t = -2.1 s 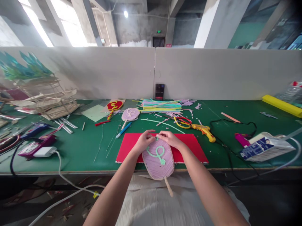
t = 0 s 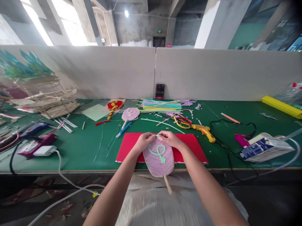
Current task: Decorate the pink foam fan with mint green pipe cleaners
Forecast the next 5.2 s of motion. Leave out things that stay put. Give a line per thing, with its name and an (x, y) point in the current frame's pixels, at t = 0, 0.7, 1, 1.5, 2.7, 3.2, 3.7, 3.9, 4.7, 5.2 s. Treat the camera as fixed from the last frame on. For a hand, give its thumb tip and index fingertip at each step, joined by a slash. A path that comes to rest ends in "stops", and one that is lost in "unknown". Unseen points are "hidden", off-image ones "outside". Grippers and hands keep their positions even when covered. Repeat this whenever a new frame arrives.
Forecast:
pink foam fan with wooden handle: (159, 158) (159, 158) (159, 158) (159, 158) (159, 158) (160, 153) (159, 154) (160, 151) (154, 135) (159, 126)
left hand: (156, 136)/(155, 139) (156, 137)/(156, 139) (156, 136)/(155, 139) (156, 136)/(155, 139) (157, 139)/(157, 138) (154, 133)/(155, 134) (155, 134)/(155, 133) (152, 130)/(155, 133) (143, 127)/(146, 128) (151, 130)/(152, 130)
right hand: (158, 138)/(157, 138) (158, 139)/(158, 139) (158, 139)/(158, 139) (158, 139)/(158, 139) (160, 135)/(160, 138) (162, 130)/(163, 135) (160, 132)/(161, 135) (161, 131)/(163, 133) (166, 125)/(164, 128) (173, 122)/(169, 123)

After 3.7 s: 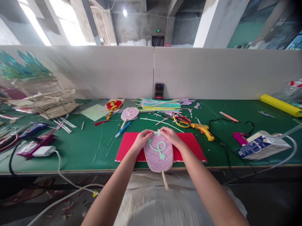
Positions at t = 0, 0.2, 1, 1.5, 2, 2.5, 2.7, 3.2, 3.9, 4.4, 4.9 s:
pink foam fan with wooden handle: (159, 153) (159, 150) (153, 134) (158, 125) (158, 124) (157, 125) (157, 125) (155, 128) stops
left hand: (154, 133)/(154, 132) (151, 130)/(154, 132) (142, 126)/(145, 127) (150, 129)/(151, 129) (146, 126)/(149, 130) (145, 127)/(153, 128) (146, 127)/(153, 127) (142, 126)/(149, 124) (140, 125)/(147, 124) (141, 126)/(147, 124) (139, 125)/(146, 125)
right hand: (159, 131)/(160, 134) (160, 130)/(162, 132) (165, 124)/(163, 127) (172, 121)/(168, 122) (168, 122)/(168, 122) (167, 124)/(167, 123) (167, 124)/(167, 123) (165, 126)/(165, 126) (164, 126)/(164, 126) stops

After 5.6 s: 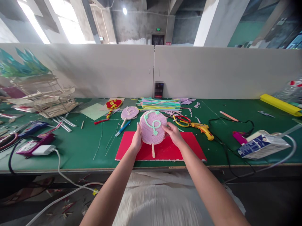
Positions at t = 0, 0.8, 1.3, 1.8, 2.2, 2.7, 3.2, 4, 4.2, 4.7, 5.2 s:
pink foam fan with wooden handle: (153, 128) (146, 118) (162, 123) (159, 123) (161, 122) (156, 122) (162, 119) (155, 133) (156, 135) (157, 136) (158, 137)
left hand: (140, 124)/(147, 124) (130, 122)/(142, 119) (128, 123)/(138, 116) (130, 123)/(140, 117) (130, 123)/(140, 117) (143, 125)/(143, 121) (139, 123)/(145, 121) (153, 133)/(150, 126) (154, 134)/(149, 125) (150, 134)/(148, 127) (151, 135)/(149, 129)
right hand: (163, 127)/(163, 127) (160, 130)/(160, 132) (181, 122)/(179, 124) (179, 120)/(176, 121) (178, 121)/(175, 121) (173, 126)/(171, 129) (172, 128)/(169, 126) (169, 141)/(171, 133) (170, 140)/(171, 132) (172, 138)/(171, 134) (175, 128)/(174, 128)

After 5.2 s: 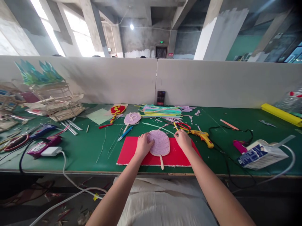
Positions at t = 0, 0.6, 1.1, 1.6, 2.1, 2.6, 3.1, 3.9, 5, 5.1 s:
pink foam fan with wooden handle: (159, 143) (160, 144) (162, 147) (161, 148) (159, 150) (159, 152) stops
long mint green pipe cleaner: (161, 128) (173, 110) (169, 115) (169, 121) (168, 120) (175, 110) (175, 116) (174, 112) (178, 121) (177, 123)
left hand: (152, 141)/(150, 134) (150, 140)/(151, 135) (151, 139)/(153, 134) (148, 139)/(152, 135) (149, 138)/(151, 137) (151, 138)/(153, 136) (158, 144)/(160, 142) (157, 144)/(160, 144) (158, 137)/(158, 136) (158, 137)/(157, 136)
right hand: (175, 135)/(175, 135) (180, 128)/(179, 129) (170, 131)/(170, 133) (168, 135)/(168, 138) (168, 135)/(169, 138) (169, 130)/(169, 133) (164, 132)/(164, 135) stops

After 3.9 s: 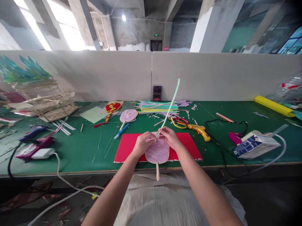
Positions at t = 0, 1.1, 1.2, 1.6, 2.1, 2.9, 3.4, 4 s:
long mint green pipe cleaner: (170, 107) (175, 116) (173, 118) (172, 120) (172, 107) (175, 107) (174, 106) (173, 104)
left hand: (155, 141)/(157, 140) (156, 133)/(155, 132) (155, 133)/(155, 132) (154, 133)/(153, 132) (159, 137)/(157, 138) stops

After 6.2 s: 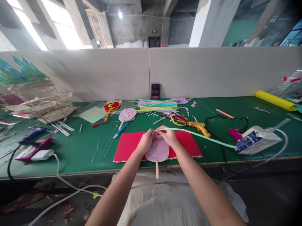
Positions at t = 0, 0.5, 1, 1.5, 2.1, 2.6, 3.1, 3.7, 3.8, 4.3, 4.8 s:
long mint green pipe cleaner: (194, 134) (197, 139) (187, 149) (193, 150) (192, 149) (186, 153) (189, 148) (174, 156) (173, 154) (176, 157) (179, 161)
left hand: (154, 132)/(154, 138) (153, 132)/(154, 137) (152, 131)/(154, 133) (152, 132)/(154, 135) (152, 132)/(154, 135) (153, 130)/(154, 133) (151, 129)/(151, 134) (150, 130)/(152, 132) (149, 129)/(152, 132) (152, 130)/(153, 133) (153, 131)/(154, 134)

